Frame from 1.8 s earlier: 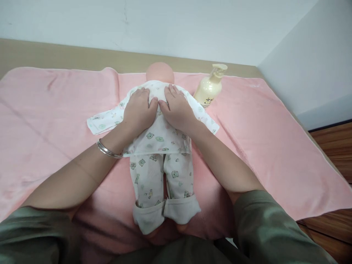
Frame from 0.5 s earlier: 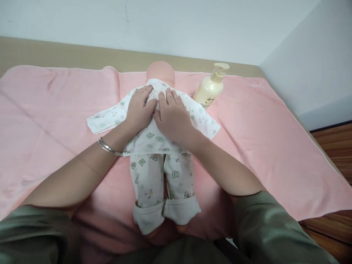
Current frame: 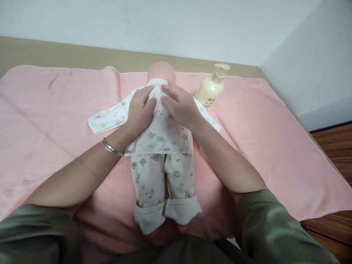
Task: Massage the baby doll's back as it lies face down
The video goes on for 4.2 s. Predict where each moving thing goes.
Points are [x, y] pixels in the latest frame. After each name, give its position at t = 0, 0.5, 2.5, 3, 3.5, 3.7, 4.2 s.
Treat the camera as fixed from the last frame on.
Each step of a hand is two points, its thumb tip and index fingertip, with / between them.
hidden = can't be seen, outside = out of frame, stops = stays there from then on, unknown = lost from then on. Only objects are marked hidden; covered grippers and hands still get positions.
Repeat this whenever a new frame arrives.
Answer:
left hand: [156, 96]/[162, 91] [155, 98]/[160, 90] [184, 87]/[179, 83] unknown
right hand: [164, 97]/[159, 88] [164, 100]/[158, 90] [199, 66]/[195, 39] [238, 46]/[263, 2] [201, 66]/[204, 57] [200, 69]/[200, 58] [209, 63]/[204, 71]

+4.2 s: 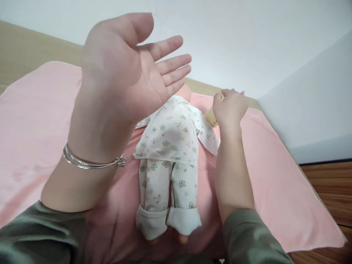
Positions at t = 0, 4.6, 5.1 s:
right hand: [223, 94]/[217, 98] [194, 94]/[186, 66] unknown

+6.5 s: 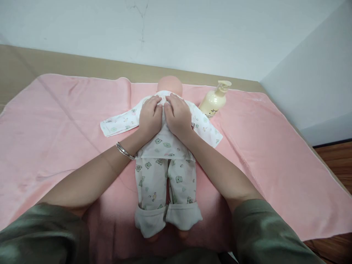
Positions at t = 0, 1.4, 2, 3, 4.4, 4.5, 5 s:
right hand: [166, 103]/[163, 96] [164, 110]/[167, 96] [165, 113]/[168, 98] [165, 114]/[167, 100] [167, 109]/[174, 95] stops

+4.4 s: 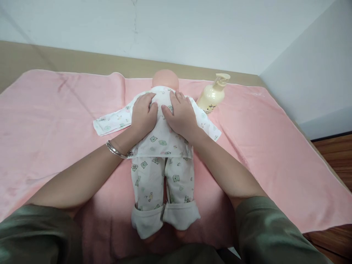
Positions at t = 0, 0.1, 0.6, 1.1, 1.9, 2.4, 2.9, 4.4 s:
right hand: [163, 105]/[171, 91] [163, 105]/[170, 91] [163, 105]/[170, 91] [163, 105]/[170, 91] [164, 102]/[167, 89] [163, 116]/[165, 101] [162, 110]/[169, 93] [161, 113]/[167, 98]

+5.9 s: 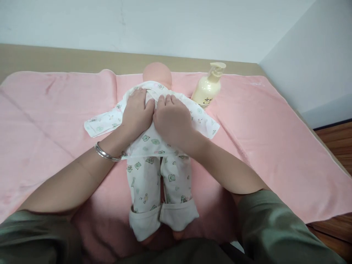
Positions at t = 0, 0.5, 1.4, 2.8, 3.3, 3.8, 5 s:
right hand: [158, 108]/[161, 94] [157, 100]/[162, 87] [158, 99]/[163, 87] [158, 109]/[159, 93] [159, 102]/[159, 86] [156, 106]/[156, 90] [157, 99]/[158, 87]

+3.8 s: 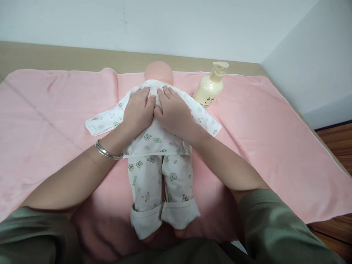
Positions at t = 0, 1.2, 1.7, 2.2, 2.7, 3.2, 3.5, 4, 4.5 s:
left hand: [152, 94]/[155, 96] [157, 104]/[159, 99] [152, 101]/[156, 92] unknown
right hand: [158, 105]/[158, 89] [159, 98]/[160, 87] [159, 98]/[162, 83] [159, 101]/[154, 87] [161, 100]/[153, 87] [157, 103]/[153, 84] [153, 108]/[149, 90] [289, 20]/outside [210, 49]/[213, 36]

